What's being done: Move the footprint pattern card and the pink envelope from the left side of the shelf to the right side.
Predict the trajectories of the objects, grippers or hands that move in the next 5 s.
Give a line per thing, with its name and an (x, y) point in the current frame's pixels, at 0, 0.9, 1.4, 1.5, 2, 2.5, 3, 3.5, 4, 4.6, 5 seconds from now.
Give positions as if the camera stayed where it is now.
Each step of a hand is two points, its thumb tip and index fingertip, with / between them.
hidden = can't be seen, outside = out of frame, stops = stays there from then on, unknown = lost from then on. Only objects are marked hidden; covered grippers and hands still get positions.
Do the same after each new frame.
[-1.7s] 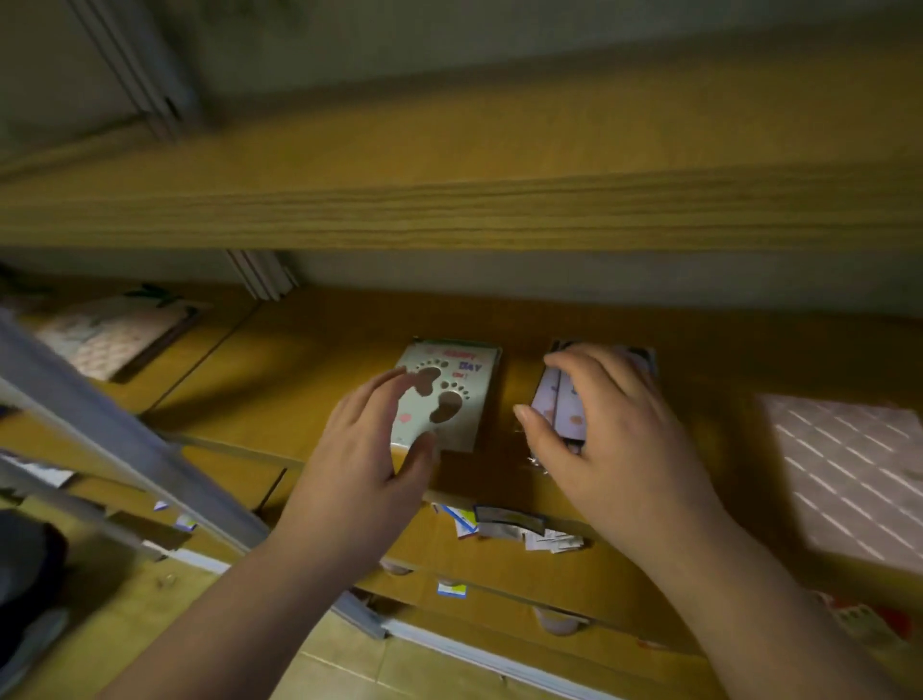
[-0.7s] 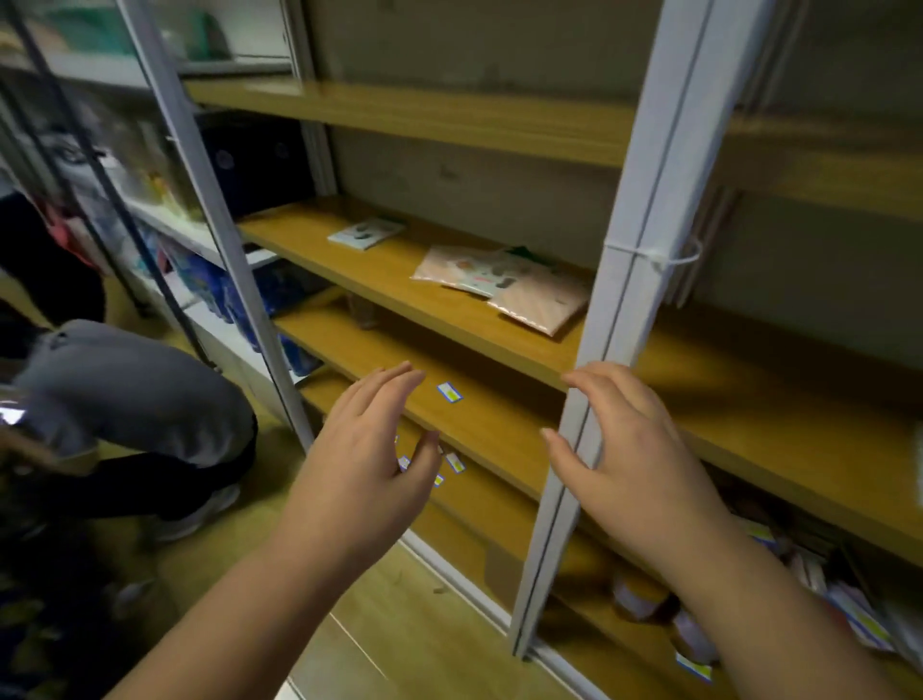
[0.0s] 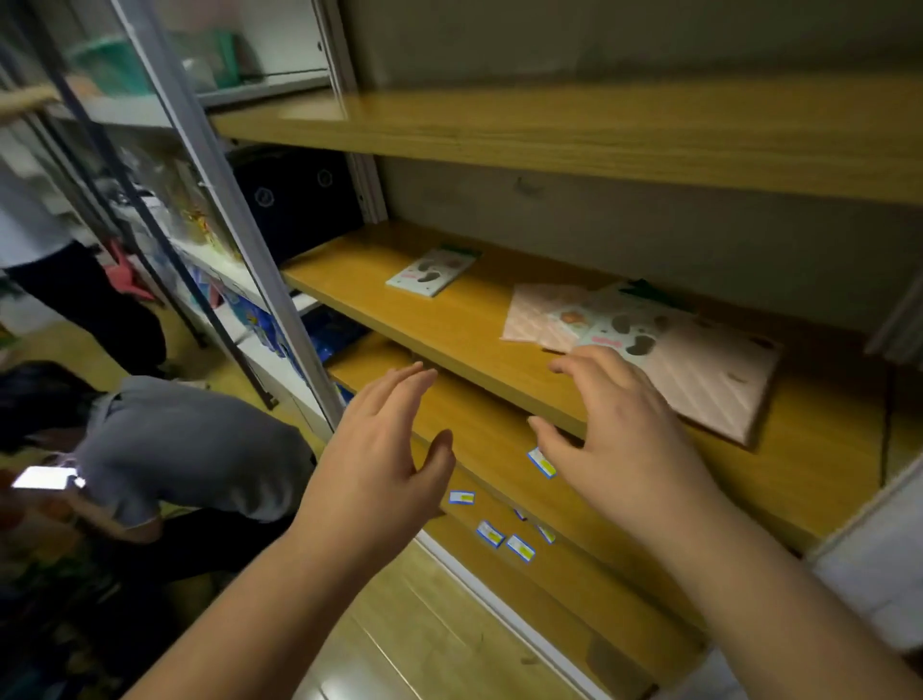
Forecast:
mint footprint card with bear: (431, 270) (431, 270) (434, 265) (437, 268) (458, 280) (546, 307) (577, 326) (540, 325) (555, 351) (797, 547) hidden
pink quilted envelope: (711, 375) (711, 375) (711, 375) (711, 375) (711, 375) (697, 368) (708, 382) (711, 362) (696, 423) outside hidden
left hand: (452, 427)/(436, 351) (415, 277)/(413, 252) (435, 280)/(417, 255) (434, 283)/(417, 251) (445, 269)/(448, 255) (526, 298)/(531, 283) (558, 321)/(561, 304) (519, 321)/(520, 305) (528, 350)/(534, 327) (746, 569)/(773, 496) unknown
right hand: (533, 416)/(545, 360) (459, 302)/(479, 274) (440, 300)/(463, 273) (440, 300)/(465, 272) (483, 309)/(508, 283) (665, 360)/(725, 364) (690, 381)/(761, 365) (743, 372)/(734, 360) (730, 456)/(707, 431) unknown

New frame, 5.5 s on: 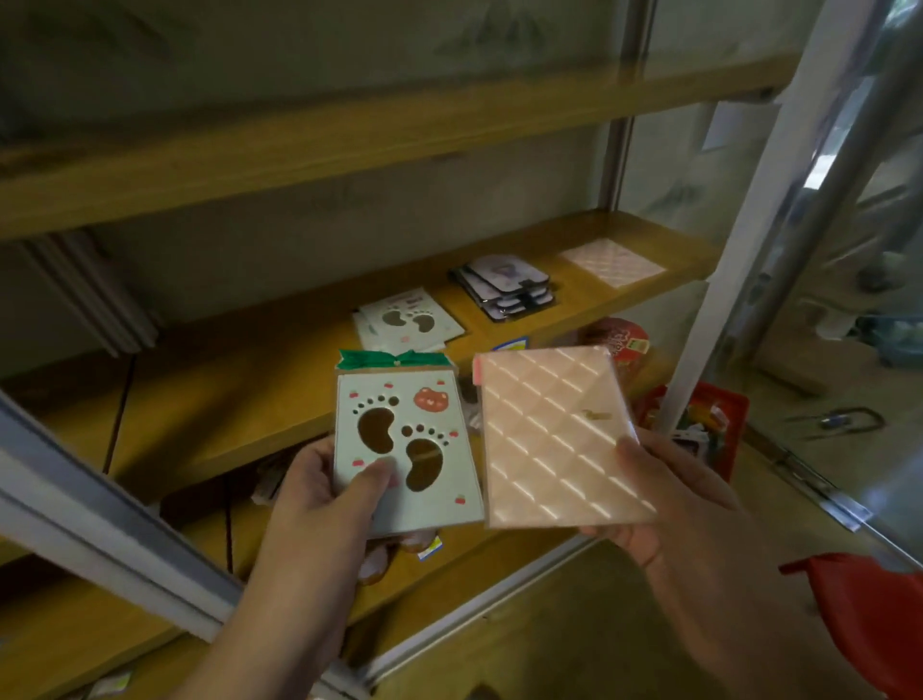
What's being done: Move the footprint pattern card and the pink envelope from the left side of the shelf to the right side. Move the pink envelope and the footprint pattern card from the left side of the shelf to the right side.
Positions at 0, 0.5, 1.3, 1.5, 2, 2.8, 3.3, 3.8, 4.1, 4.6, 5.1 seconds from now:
mint footprint card with bear: (405, 445) (386, 319) (392, 323) stops
pink quilted envelope: (560, 436) (510, 319) (547, 287) (604, 257) (633, 249) (628, 257) stops
left hand: (390, 457)/(372, 432) (381, 319)/(357, 301) (491, 312)/(477, 280) (537, 293)/(525, 262) (591, 269)/(572, 244) (526, 313)/(504, 287) (353, 466)/(311, 435) outside outside outside outside
right hand: (621, 451)/(597, 430) (542, 315)/(536, 316) (585, 273)/(573, 268) (643, 247)/(633, 242) (663, 230)/(655, 228) (579, 261)/(557, 237) (424, 377)/(393, 332) outside outside outside outside

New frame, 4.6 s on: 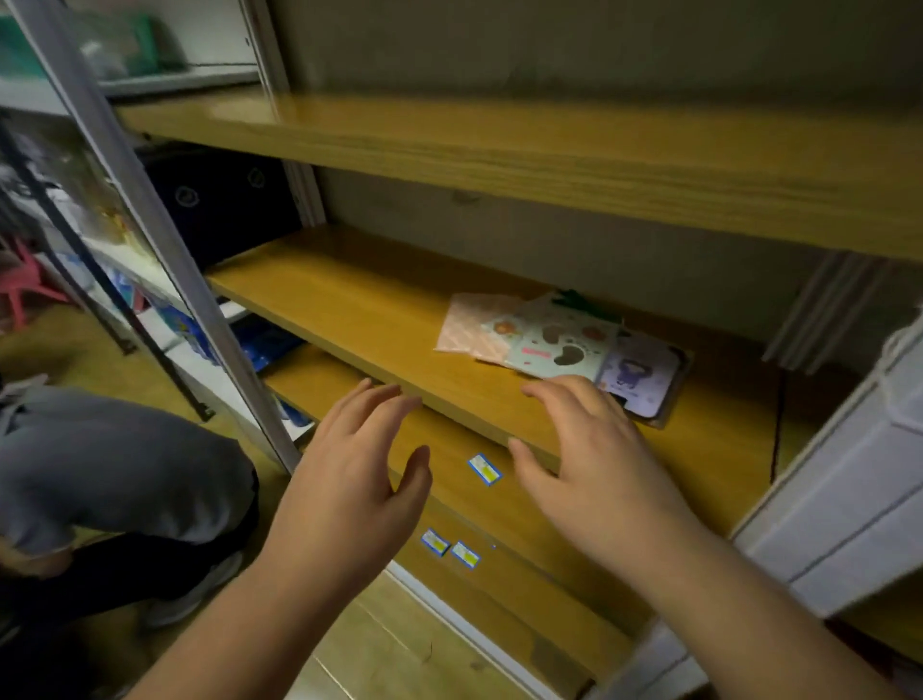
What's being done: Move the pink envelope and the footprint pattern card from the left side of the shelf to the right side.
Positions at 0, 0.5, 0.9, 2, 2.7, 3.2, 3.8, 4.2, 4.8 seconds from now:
pink quilted envelope: (475, 325) (475, 325) (483, 317) (445, 299) (459, 302) (495, 392) outside outside outside
mint footprint card with bear: (564, 342) (564, 342) (564, 342) (560, 342) (600, 375) (634, 478) outside hidden hidden
left hand: (429, 451)/(421, 389) (452, 365)/(454, 335) (489, 333)/(490, 313) (407, 292)/(422, 273) (436, 289)/(432, 290) (468, 376)/(480, 367) outside outside outside
right hand: (513, 436)/(519, 377) (512, 389)/(530, 347) (499, 362)/(528, 319) (510, 351)/(595, 354) (591, 377)/(612, 374) (663, 513)/(660, 490) unknown

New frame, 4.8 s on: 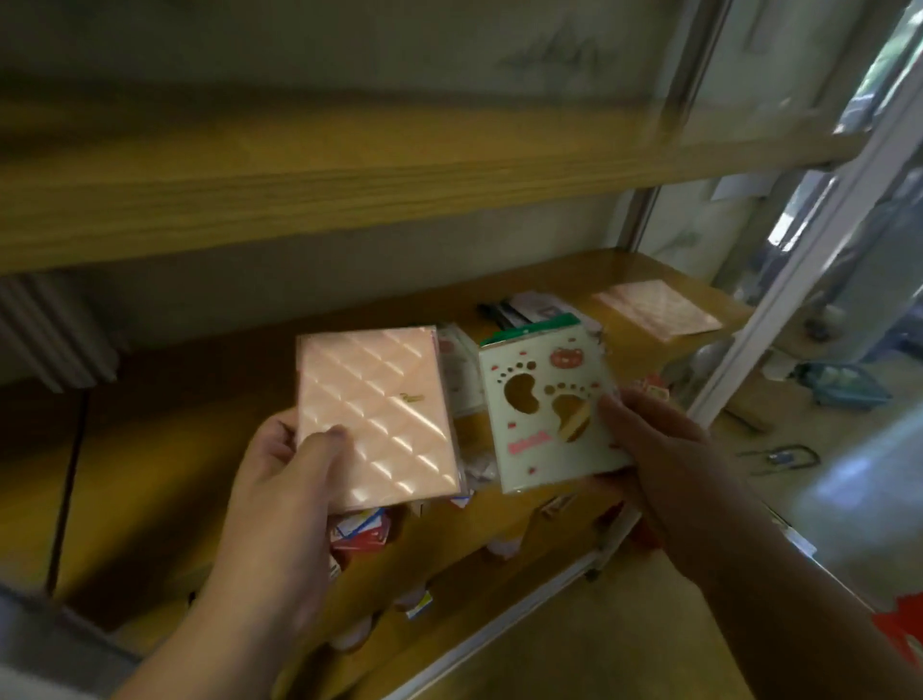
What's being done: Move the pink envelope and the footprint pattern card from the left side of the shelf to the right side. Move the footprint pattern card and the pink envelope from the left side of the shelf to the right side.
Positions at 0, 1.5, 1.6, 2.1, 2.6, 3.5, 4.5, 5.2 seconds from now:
pink quilted envelope: (378, 417) (654, 293) (665, 293) (664, 303) stops
mint footprint card with bear: (552, 406) (450, 367) stops
left hand: (342, 423)/(335, 403) (659, 293)/(642, 278) (678, 288)/(649, 279) (674, 301)/(642, 288) (664, 324)/(643, 292) outside unknown
right hand: (603, 403)/(581, 403) (751, 324)/(743, 296) (769, 322)/(754, 297) (772, 320)/(757, 291) (697, 319)/(678, 291) outside/(332, 623) outside outside

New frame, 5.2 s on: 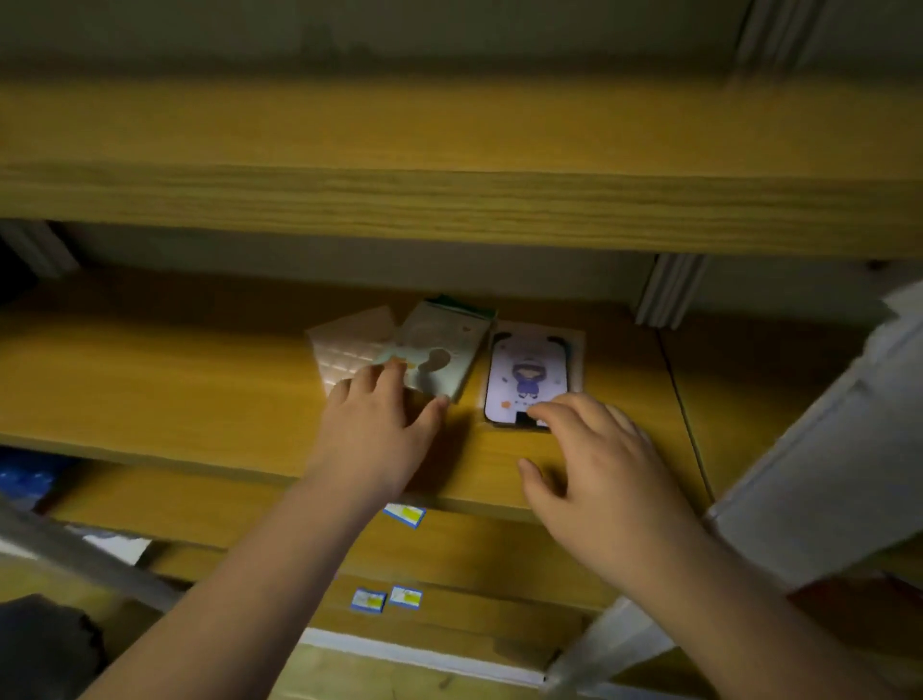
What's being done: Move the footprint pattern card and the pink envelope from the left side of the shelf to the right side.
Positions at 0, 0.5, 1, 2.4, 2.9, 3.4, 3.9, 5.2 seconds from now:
mint footprint card with flower and hearts: (434, 348) (431, 328) (413, 339) (216, 352) (259, 353) (372, 492) outside outside
pink quilted envelope: (350, 346) (350, 346) (350, 346) (371, 380) (439, 386) (591, 569) outside outside
left hand: (444, 394)/(401, 361) (436, 351)/(402, 324) (405, 343)/(387, 315) (181, 359)/(174, 351) (232, 364)/(219, 351) (328, 516)/(339, 485) outside outside
right hand: (516, 456)/(518, 400) (486, 437)/(511, 381) (470, 442)/(503, 385) (325, 399)/(368, 378) (461, 375)/(450, 380) (684, 616)/(653, 630) unknown

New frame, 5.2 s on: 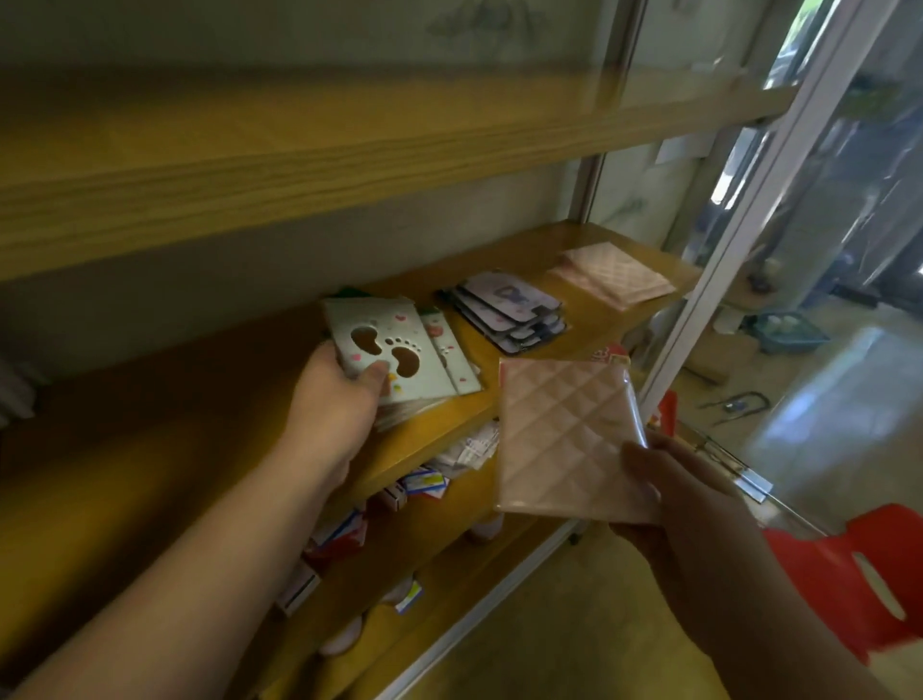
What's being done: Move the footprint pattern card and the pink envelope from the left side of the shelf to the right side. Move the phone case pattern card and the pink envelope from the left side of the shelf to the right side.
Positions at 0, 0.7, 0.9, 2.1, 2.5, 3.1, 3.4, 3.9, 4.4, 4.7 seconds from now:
pink quilted envelope: (571, 439) (657, 290) (679, 274) (636, 246) (644, 253) hidden hidden hidden hidden hidden
left hand: (384, 356)/(367, 332) (531, 329)/(516, 300) (584, 319)/(566, 287) (571, 338)/(550, 304) (501, 403)/(465, 365) outside unknown
right hand: (617, 453)/(607, 443) (666, 295)/(655, 286) (686, 270)/(671, 265) (608, 262)/(603, 250) (550, 329)/(535, 303) outside outside unknown

